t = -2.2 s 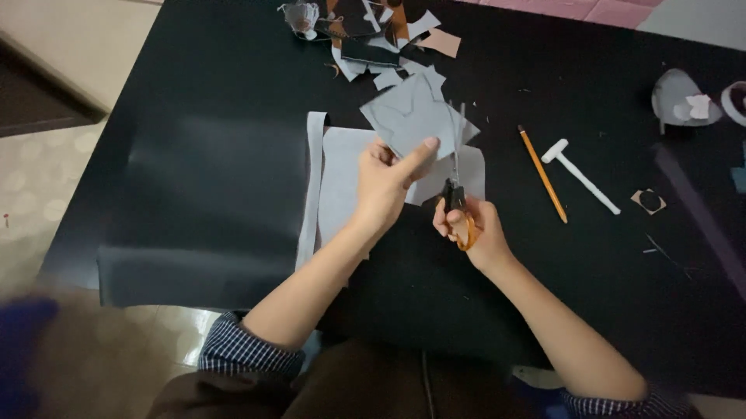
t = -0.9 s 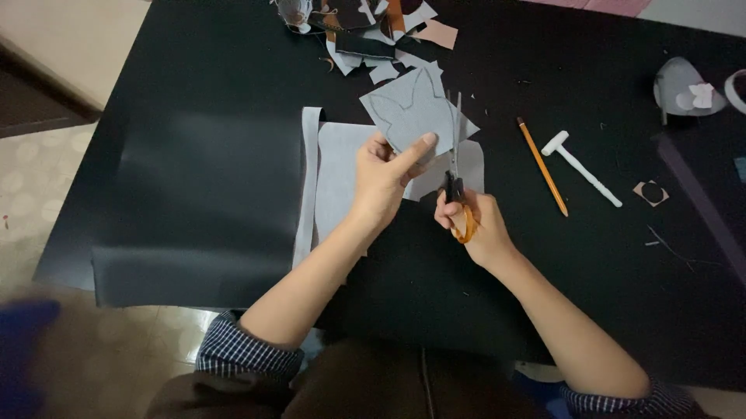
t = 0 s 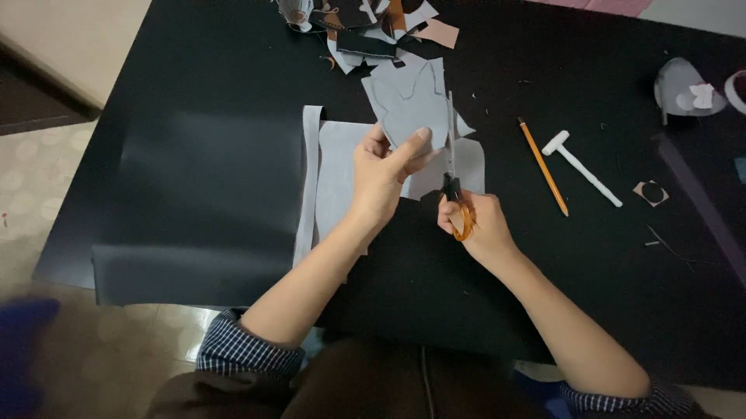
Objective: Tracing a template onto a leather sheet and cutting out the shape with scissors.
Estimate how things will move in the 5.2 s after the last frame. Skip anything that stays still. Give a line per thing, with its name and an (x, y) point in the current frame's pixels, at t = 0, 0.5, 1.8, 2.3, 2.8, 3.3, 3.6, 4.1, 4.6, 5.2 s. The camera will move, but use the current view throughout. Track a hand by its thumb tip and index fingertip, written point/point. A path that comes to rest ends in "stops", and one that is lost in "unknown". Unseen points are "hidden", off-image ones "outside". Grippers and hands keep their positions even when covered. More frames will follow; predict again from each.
grey leather piece with traced outline: (413, 107) (417, 130) (413, 123) (417, 124) stops
left hand: (426, 128)/(414, 121) (427, 136)/(409, 158) (426, 124)/(414, 137) (434, 125)/(419, 139) (437, 128)/(421, 145) stops

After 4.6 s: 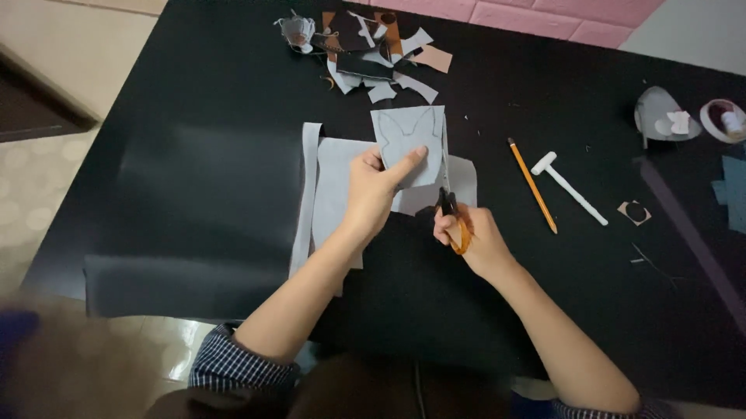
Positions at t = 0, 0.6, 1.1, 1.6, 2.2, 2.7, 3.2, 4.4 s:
grey leather piece with traced outline: (410, 144) (413, 146) (412, 137) (422, 146) (422, 140) (420, 138) (416, 160) (413, 168)
left hand: (424, 149)/(412, 164) (424, 150)/(411, 163) (425, 142)/(413, 151) (436, 153)/(425, 157) (431, 153)/(419, 152) (429, 149)/(417, 148) (430, 151)/(421, 167) (434, 155)/(421, 171)
right hand: (433, 214)/(441, 234) (434, 213)/(443, 234) (438, 214)/(450, 236) (444, 214)/(453, 231) (443, 216)/(458, 236) (443, 218)/(459, 237) (441, 215)/(441, 236) (432, 218)/(437, 241)

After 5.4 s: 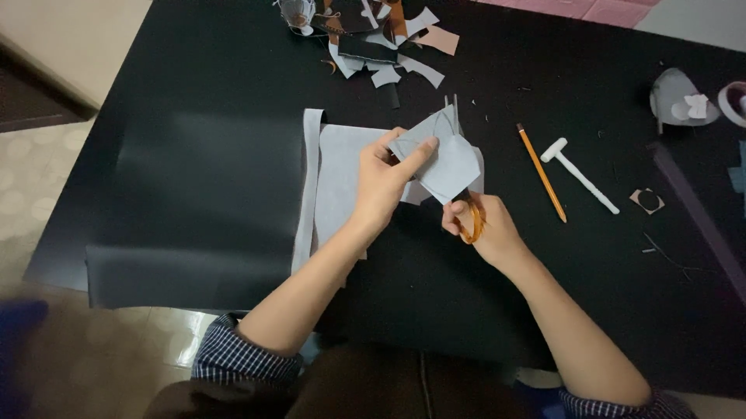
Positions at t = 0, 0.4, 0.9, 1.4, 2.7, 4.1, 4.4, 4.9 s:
orange-handled scissors: (462, 184) (461, 184) (459, 184) (459, 183) (513, 150) (454, 184) stops
grey leather piece with traced outline: (438, 155) (437, 155) (430, 154) (428, 153) (426, 166) (412, 111) stops
left hand: (430, 143)/(423, 152) (431, 140)/(423, 149) (431, 134)/(423, 148) (432, 133)/(423, 145) (435, 143)/(426, 134) (416, 133)/(405, 127) stops
right hand: (445, 199)/(453, 226) (442, 198)/(455, 229) (442, 199)/(456, 230) (443, 201)/(459, 231) (492, 156)/(480, 188) (439, 200)/(446, 225) (440, 200)/(453, 228) (439, 204)/(458, 232)

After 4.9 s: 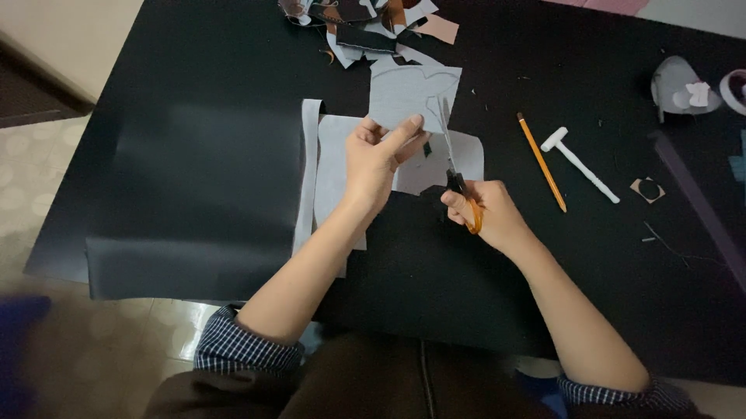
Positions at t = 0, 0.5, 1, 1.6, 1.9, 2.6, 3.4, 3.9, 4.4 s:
grey leather piece with traced outline: (413, 98) (413, 96) (415, 96) (416, 93) (434, 106) (442, 107) (444, 105) (444, 105) (438, 113)
left hand: (415, 124)/(402, 111) (413, 123)/(401, 109) (414, 116)/(403, 106) (413, 117)/(404, 115) (433, 130)/(420, 126) (431, 132)/(423, 134) (428, 130)/(422, 122) (426, 128)/(420, 118) (424, 123)/(418, 115)

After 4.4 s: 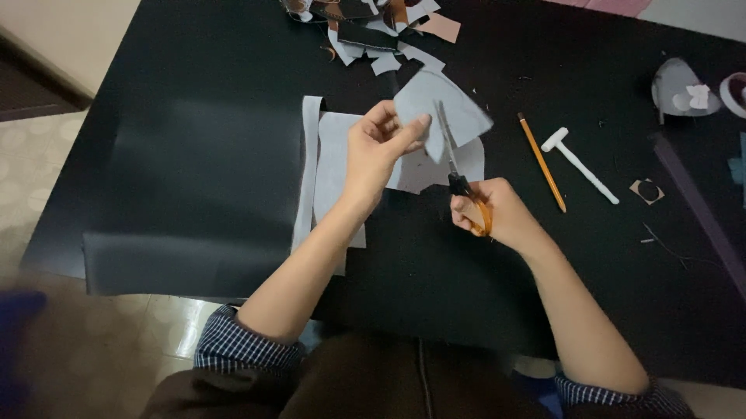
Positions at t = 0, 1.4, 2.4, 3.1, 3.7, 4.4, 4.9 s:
grey leather piece with traced outline: (441, 111) (438, 121) (442, 134) stops
left hand: (427, 121)/(421, 112) (442, 135)/(432, 144) (437, 125)/(431, 128) (434, 133)/(428, 138) (435, 131)/(427, 145) (434, 130)/(430, 141) (429, 126)/(426, 138)
right hand: (441, 196)/(461, 222) (441, 192)/(456, 218) (441, 191)/(456, 213) (434, 191)/(445, 221) (432, 189)/(445, 223) (434, 188)/(451, 224) (436, 189)/(455, 225)

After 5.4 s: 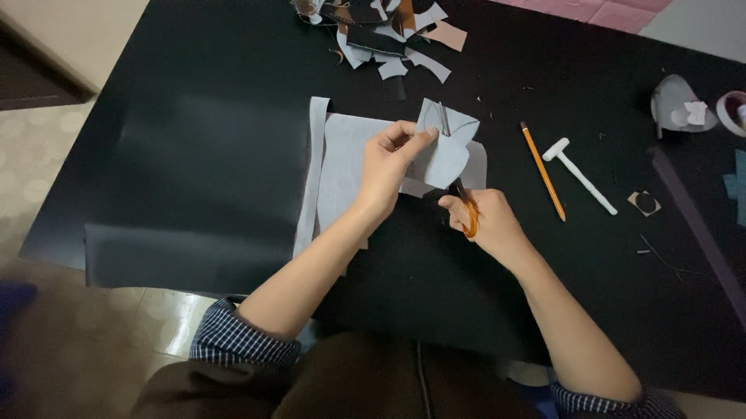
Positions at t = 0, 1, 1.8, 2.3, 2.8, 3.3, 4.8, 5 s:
orange-handled scissors: (457, 182) (459, 177) (478, 167) (509, 152) (533, 143) (494, 158) (453, 176) (453, 174)
grey leather piece with traced outline: (443, 144) (444, 150) (452, 151) (438, 141) (448, 143) (403, 106) (406, 100) (406, 99)
left hand: (433, 130)/(430, 139) (441, 131)/(438, 137) (453, 154)/(444, 156) (443, 144)/(437, 133) (451, 144)/(442, 139) (425, 118)/(421, 124) (432, 123)/(423, 125) (432, 118)/(418, 113)
right hand: (437, 196)/(461, 232) (442, 198)/(468, 231) (453, 184)/(475, 222) (491, 158)/(484, 182) (489, 161)/(491, 167) (478, 169)/(465, 190) (438, 197)/(451, 220) (436, 198)/(450, 221)

